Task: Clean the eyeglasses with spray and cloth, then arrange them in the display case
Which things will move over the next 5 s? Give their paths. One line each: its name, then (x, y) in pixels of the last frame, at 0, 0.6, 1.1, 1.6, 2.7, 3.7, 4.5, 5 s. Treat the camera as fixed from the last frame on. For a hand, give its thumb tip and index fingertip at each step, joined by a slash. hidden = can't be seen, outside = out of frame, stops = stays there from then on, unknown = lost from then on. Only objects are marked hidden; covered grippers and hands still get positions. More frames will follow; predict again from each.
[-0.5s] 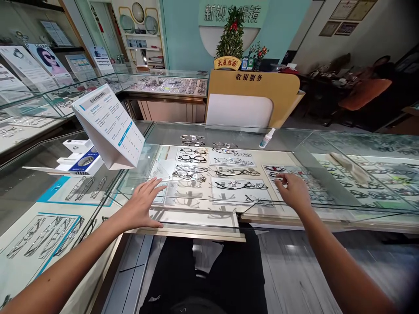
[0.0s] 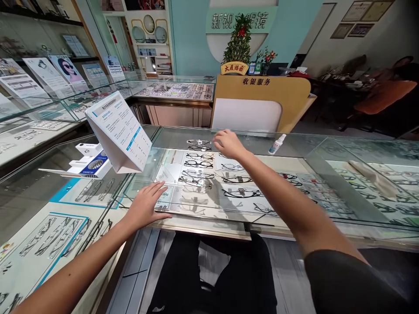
display case drawer with eyeglass trays: (195, 206) (194, 196) (204, 194) stops
thin-rimmed clear eyeglasses: (198, 145) (186, 141) (155, 163) (161, 166) stops
left hand: (171, 216)/(168, 188) (170, 200)/(168, 190) (170, 199)/(164, 191) (169, 198)/(163, 193) (170, 195)/(165, 193) (192, 186)/(192, 182) (196, 173)/(193, 172) (196, 169)/(194, 168)
right hand: (215, 143)/(213, 146) (183, 140)/(188, 146) (150, 168)/(160, 172) (190, 156)/(190, 157) (380, 172)/(385, 165) (250, 190)/(249, 189) (240, 178)/(238, 180) (238, 168)/(235, 171)

